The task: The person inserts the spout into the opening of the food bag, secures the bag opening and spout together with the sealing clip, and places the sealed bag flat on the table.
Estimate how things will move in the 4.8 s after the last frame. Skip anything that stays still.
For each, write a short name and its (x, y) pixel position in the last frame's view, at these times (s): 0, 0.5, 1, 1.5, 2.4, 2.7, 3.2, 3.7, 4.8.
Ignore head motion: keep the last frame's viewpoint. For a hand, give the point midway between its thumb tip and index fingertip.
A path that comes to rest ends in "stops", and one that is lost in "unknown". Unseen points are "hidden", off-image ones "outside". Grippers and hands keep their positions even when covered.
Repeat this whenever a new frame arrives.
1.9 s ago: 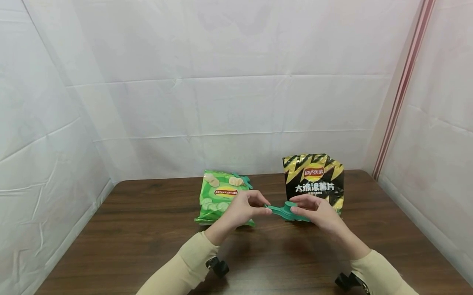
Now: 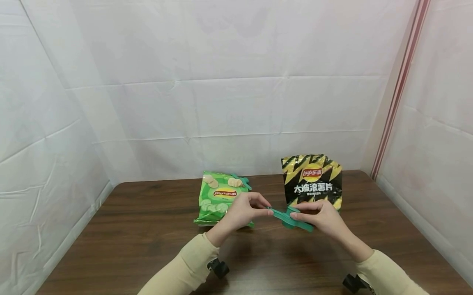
teal sealing clip: (290, 220) (289, 220) (288, 220) (286, 223) (281, 226) (281, 230) (286, 234) (289, 235) (297, 236)
teal capped spout: (292, 212) (290, 211) (289, 213) (287, 215) (283, 219) (282, 221) (286, 221) (296, 217) (304, 213)
left hand: (266, 207) (264, 206) (262, 208) (261, 212) (258, 221) (259, 225) (262, 233) (268, 236) (279, 243)
right hand: (284, 208) (284, 207) (282, 208) (280, 211) (275, 215) (275, 217) (279, 212) (290, 206) (298, 202)

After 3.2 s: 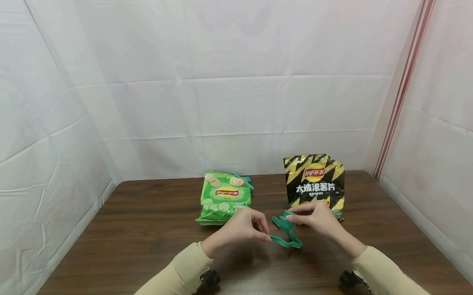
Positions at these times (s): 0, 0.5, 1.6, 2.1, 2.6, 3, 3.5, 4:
teal sealing clip: (287, 234) (291, 235) (299, 236) (300, 240) stops
teal capped spout: (287, 220) (298, 217) (306, 213) (308, 211) (312, 209) (315, 206) (317, 204) (318, 202)
left hand: (263, 233) (270, 236) (280, 243) (279, 241) (278, 215) (276, 192) (279, 171) (282, 167)
right hand: (281, 211) (292, 206) (300, 202) (303, 201) (308, 199) (310, 197) (313, 195) (314, 194)

